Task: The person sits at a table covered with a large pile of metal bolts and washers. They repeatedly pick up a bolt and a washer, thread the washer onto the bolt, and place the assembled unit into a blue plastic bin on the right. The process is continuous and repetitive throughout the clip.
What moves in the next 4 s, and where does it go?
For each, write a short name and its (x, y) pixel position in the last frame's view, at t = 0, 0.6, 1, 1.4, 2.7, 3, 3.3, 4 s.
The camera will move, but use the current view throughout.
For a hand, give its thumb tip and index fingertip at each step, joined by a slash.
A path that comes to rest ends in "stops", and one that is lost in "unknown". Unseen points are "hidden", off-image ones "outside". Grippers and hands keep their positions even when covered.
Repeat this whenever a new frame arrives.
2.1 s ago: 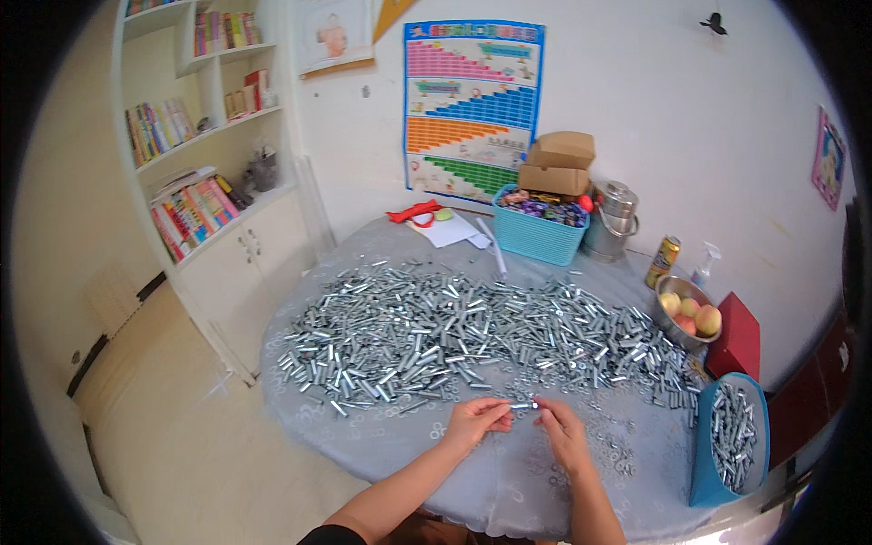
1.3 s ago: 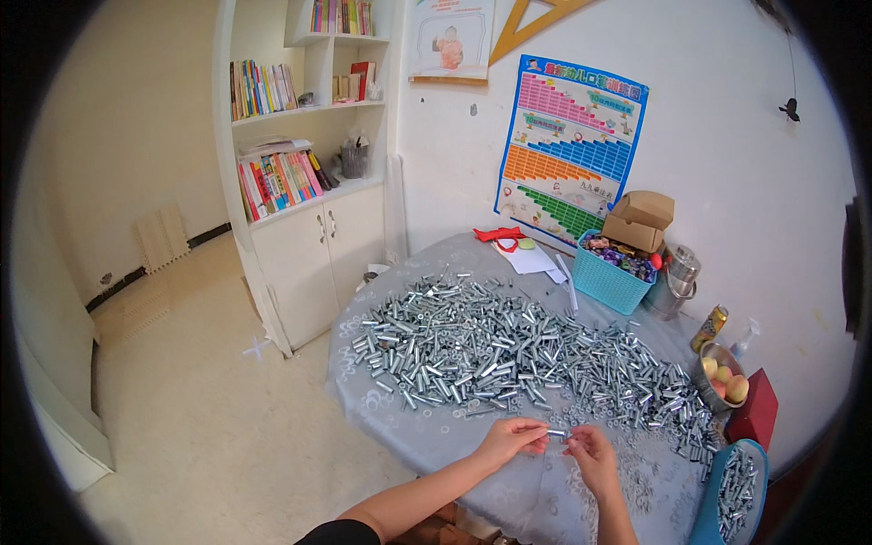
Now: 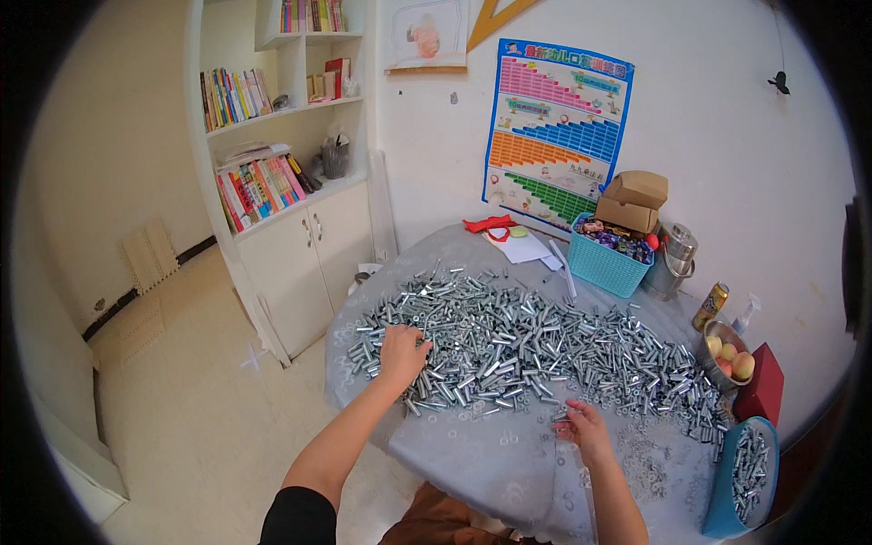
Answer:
silver sleeved bolt: (560, 418) (578, 404) (573, 409) hidden hidden hidden hidden hidden
silver sleeved bolt: hidden hidden hidden hidden (393, 399) (397, 398) (438, 378) (551, 392)
left hand: (431, 348)/(421, 342) (428, 347)/(425, 343) (442, 348)/(439, 341) (430, 372)/(428, 362) (403, 406)/(399, 395) (393, 400)/(398, 392) (440, 383)/(443, 375) (555, 401)/(555, 396)
right hand: (570, 411)/(567, 404) (582, 398)/(588, 394) (578, 403)/(577, 399) (540, 407)/(548, 393) (528, 419)/(531, 416) (532, 420)/(535, 417) (560, 415)/(563, 412) (616, 428)/(616, 427)

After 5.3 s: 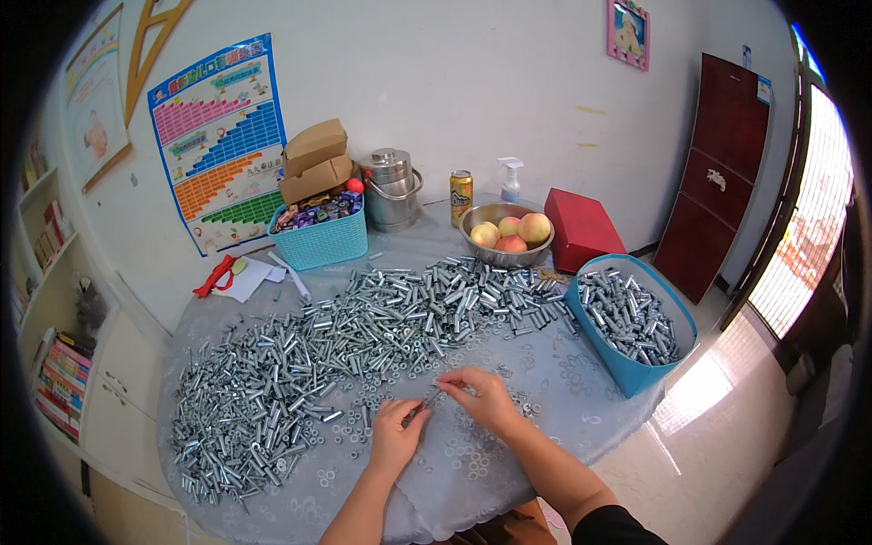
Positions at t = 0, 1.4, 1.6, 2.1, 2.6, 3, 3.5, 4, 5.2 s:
silver sleeved bolt: (417, 410) (415, 400) (416, 402) (420, 400) (424, 397) (424, 399) (396, 389) (409, 392) (421, 393)
small silver nut: hidden hidden hidden hidden hidden hidden hidden (458, 369) (432, 389)
left hand: (429, 415)/(423, 404) (400, 399)/(399, 394) (400, 400)/(400, 397) (403, 401)/(406, 401) (408, 403)/(412, 405) (409, 404)/(412, 403) (382, 394)/(388, 391) (395, 398)/(400, 393) (403, 400)/(407, 396)
right hand: (445, 390)/(443, 380) (450, 405)/(449, 397) (441, 405)/(439, 399) (439, 398)/(435, 387) (440, 395)/(434, 384) (439, 398)/(430, 386) (483, 364)/(481, 354) (460, 374)/(463, 365) (447, 379)/(436, 385)

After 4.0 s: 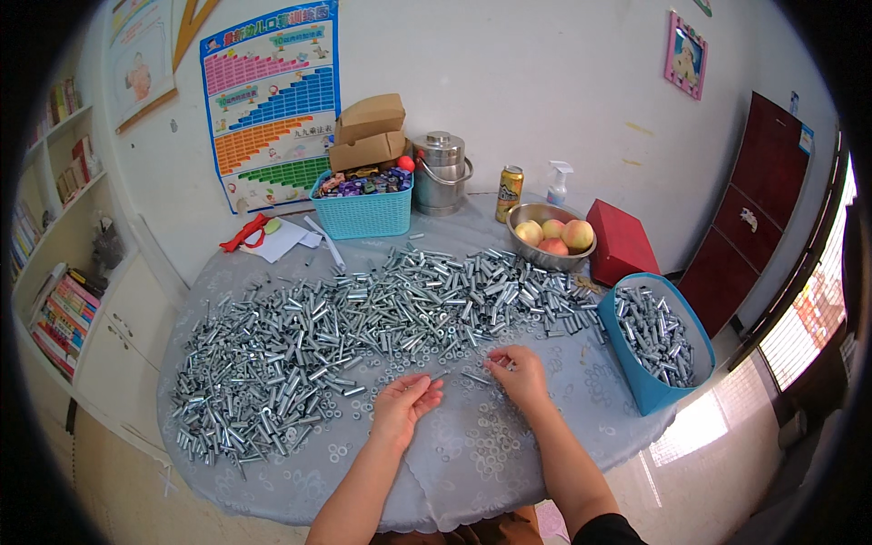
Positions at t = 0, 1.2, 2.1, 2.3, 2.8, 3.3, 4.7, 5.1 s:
silver sleeved bolt: (437, 377) (450, 380) (601, 323) (663, 319) hidden hidden hidden hidden
silver metal sleeve: hidden hidden hidden hidden hidden hidden (471, 341) (451, 365)
small silver nut: (488, 361) (462, 377) hidden hidden hidden hidden hidden hidden
left hand: (423, 381)/(428, 378) (431, 384)/(435, 381) (417, 375)/(420, 366) (409, 372)/(415, 365) (355, 357)/(357, 352) (395, 394)/(381, 398) (415, 378)/(410, 370) (431, 382)/(428, 369)
right hand: (488, 366)/(492, 358) (480, 369)/(466, 374) (598, 321)/(603, 310) (651, 324)/(655, 313) (487, 385)/(488, 374) (480, 382)/(483, 371) (476, 345)/(484, 340) (455, 373)/(461, 363)

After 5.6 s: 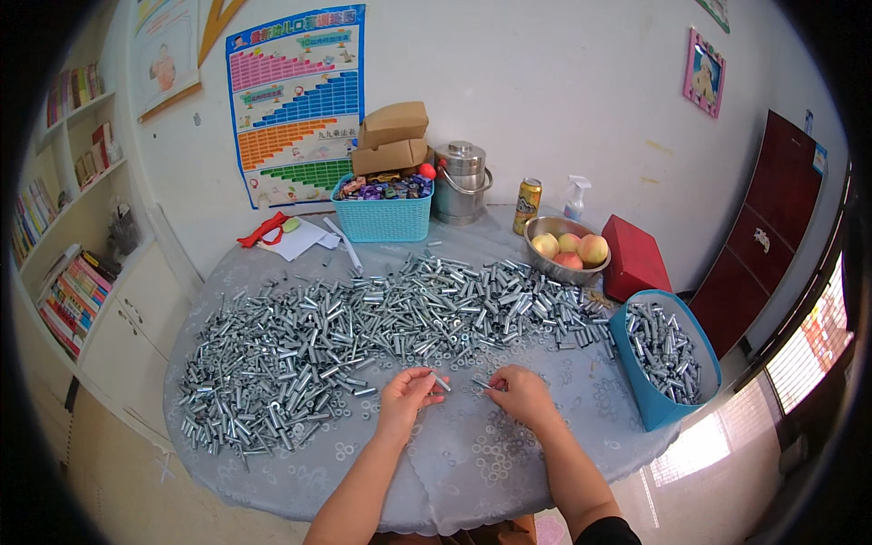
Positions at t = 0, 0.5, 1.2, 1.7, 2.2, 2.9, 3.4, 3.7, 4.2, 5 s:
silver bolt: (482, 386) (461, 383) (439, 383) (440, 385) (442, 385) (450, 389) (452, 387) (460, 386) (440, 372) (454, 380)
left hand: (431, 379)/(435, 372) (447, 396)/(446, 384) (449, 393)/(445, 370) (447, 393)/(446, 374) (448, 393)/(447, 375) (431, 383)/(433, 374) (432, 385)/(437, 383) (443, 392)/(447, 391) (425, 379)/(429, 374) (438, 386)/(440, 381)
right hand: (489, 393)/(496, 383) (478, 385)/(477, 379) (505, 370)/(502, 361) (496, 393)/(500, 387) (499, 402)/(501, 393) (473, 397)/(472, 389) (470, 388)/(468, 380) (476, 380)/(469, 372) (520, 357)/(517, 347) (482, 379)/(479, 366)

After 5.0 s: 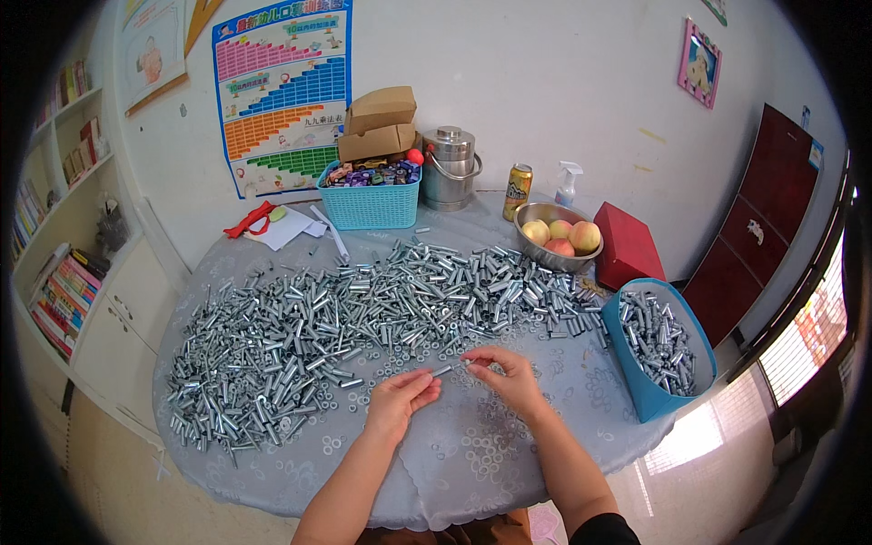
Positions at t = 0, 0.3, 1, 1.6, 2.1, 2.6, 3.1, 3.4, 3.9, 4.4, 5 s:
silver bolt: (443, 371) (450, 377) (446, 371) (451, 374) (558, 317) (640, 321) hidden hidden hidden hidden hidden
silver metal sleeve: (440, 372) (447, 378) (443, 372) (448, 374) (557, 317) (640, 321) hidden hidden hidden hidden hidden
silver metal sleeve: hidden hidden hidden hidden hidden hidden hidden hidden (485, 296) (463, 332) (437, 372)
silver bolt: hidden hidden hidden hidden hidden hidden hidden (464, 335) (462, 337) (460, 340) (456, 354)
left hand: (426, 377)/(428, 372) (432, 381)/(434, 375) (427, 377)/(430, 371) (433, 379)/(434, 371) (419, 372)/(417, 356) (400, 363)/(403, 352) (386, 358)/(391, 350) (391, 359)/(396, 351) (394, 359)/(399, 351) (418, 368)/(417, 353) (433, 381)/(431, 372)
right hand: (471, 369)/(468, 356) (469, 373)/(464, 371) (476, 361)/(461, 365) (476, 364)/(463, 364) (552, 321)/(553, 313) (638, 321)/(639, 309) (492, 314)/(499, 311) (467, 342)/(462, 332) (485, 301)/(495, 297) (467, 338)/(476, 334) (449, 384)/(453, 376)

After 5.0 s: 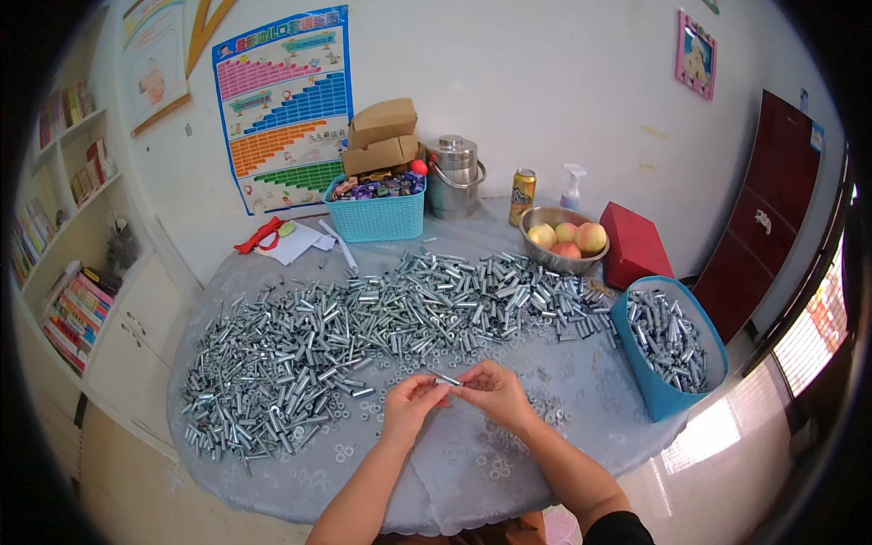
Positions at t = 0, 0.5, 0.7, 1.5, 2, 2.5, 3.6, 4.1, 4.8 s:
silver metal sleeve: (447, 379) (434, 381) (448, 388) (441, 382) (440, 387) (439, 381) (446, 377) (432, 370) (450, 380)
silver bolt: (465, 361) (461, 374) (460, 380) (445, 393) (448, 392) (446, 383) (450, 376) (436, 368) (457, 379)
small silver nut: hidden hidden hidden hidden hidden hidden hidden (523, 359) (470, 373)
left hand: (443, 388)/(441, 379) (430, 383)/(431, 376) (448, 394)/(443, 385) (444, 388)/(441, 370) (444, 390)/(438, 379) (429, 381)/(427, 373) (431, 384)/(436, 380) (420, 377)/(424, 372) (434, 385)/(438, 382)
right hand: (459, 391)/(462, 382) (477, 372)/(480, 363) (473, 376)/(475, 365) (500, 376)/(503, 369) (499, 378)/(503, 371) (485, 376)/(488, 369) (487, 361)/(481, 351) (525, 364)/(523, 355) (477, 381)/(473, 365)

